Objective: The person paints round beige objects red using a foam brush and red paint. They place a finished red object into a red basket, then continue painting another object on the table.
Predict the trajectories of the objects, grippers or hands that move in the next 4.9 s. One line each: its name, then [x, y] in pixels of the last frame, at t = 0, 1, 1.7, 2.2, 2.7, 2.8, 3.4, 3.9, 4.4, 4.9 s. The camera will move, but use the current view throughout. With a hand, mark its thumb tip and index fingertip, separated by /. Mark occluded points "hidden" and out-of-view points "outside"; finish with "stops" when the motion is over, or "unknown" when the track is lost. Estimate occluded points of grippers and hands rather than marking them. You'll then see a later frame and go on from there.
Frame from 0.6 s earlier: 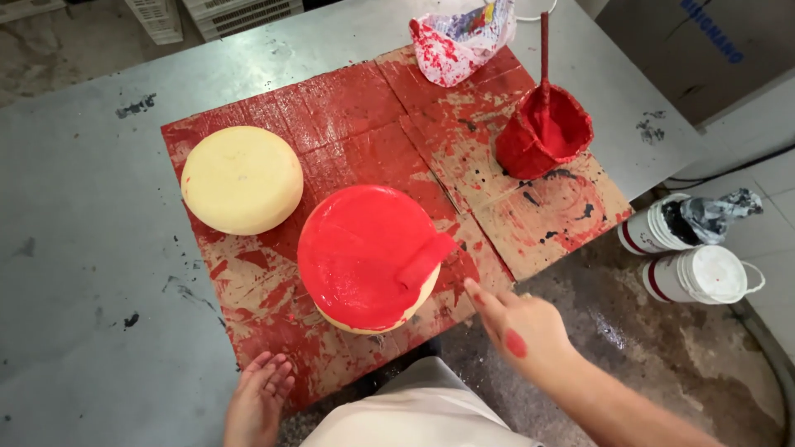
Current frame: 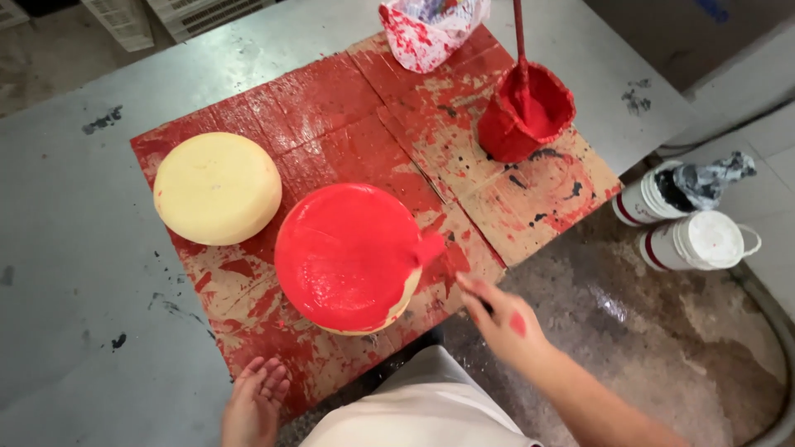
small red foam paint roller: [430, 252] [420, 229] [427, 237] [424, 225] [442, 292] [459, 275] [424, 209] [433, 259] [433, 247] [426, 228]
red-painted cheese wheel: [349, 258] [349, 258] [349, 258] [349, 258] [349, 258] [349, 258] [352, 256] [361, 255] [357, 268] [361, 269]
left hand: [263, 366]/[261, 361] [228, 348]/[223, 361] [250, 343]/[252, 343] [229, 243]/[271, 253] [247, 235]/[292, 246] [253, 239]/[295, 239] [287, 256]/[302, 258] [292, 280]/[318, 269] [309, 340]/[343, 313] [329, 345]/[364, 321]
right hand: [468, 300]/[459, 278] [439, 280]/[427, 270] [452, 291]/[445, 271] [455, 276]/[450, 262] [469, 351]/[463, 329] [476, 343]/[479, 330] [453, 240]/[442, 249] [468, 284]/[459, 290] [465, 271]/[468, 287] [460, 254]/[452, 270]

